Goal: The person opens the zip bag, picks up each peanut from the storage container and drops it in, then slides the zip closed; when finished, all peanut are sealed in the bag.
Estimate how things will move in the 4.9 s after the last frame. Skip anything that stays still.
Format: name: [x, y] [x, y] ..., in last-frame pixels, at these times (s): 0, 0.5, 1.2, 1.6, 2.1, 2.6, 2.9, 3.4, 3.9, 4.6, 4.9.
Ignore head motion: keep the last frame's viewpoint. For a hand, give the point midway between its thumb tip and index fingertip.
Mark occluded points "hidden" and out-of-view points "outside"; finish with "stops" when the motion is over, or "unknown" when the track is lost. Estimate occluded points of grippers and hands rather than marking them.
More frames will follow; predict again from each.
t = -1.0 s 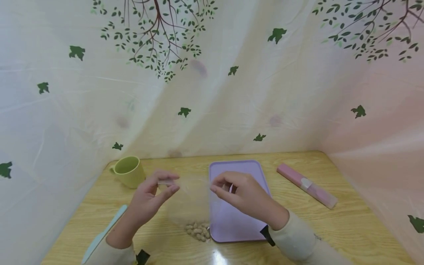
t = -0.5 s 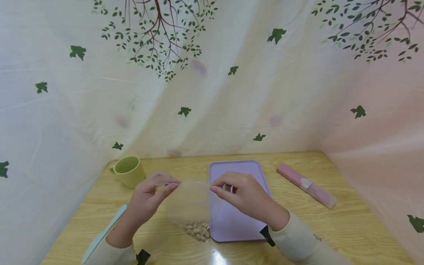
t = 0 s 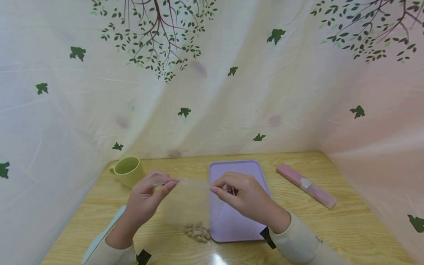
left hand: [176, 184] [176, 184] [184, 195] [186, 196] [187, 197] [187, 198] [187, 198] [188, 199] [182, 193] [175, 193] [174, 190]
right hand: [212, 191] [212, 191] [206, 198] [200, 200] [201, 200] [200, 200] [200, 201] [200, 201] [203, 194] [214, 173] [219, 168]

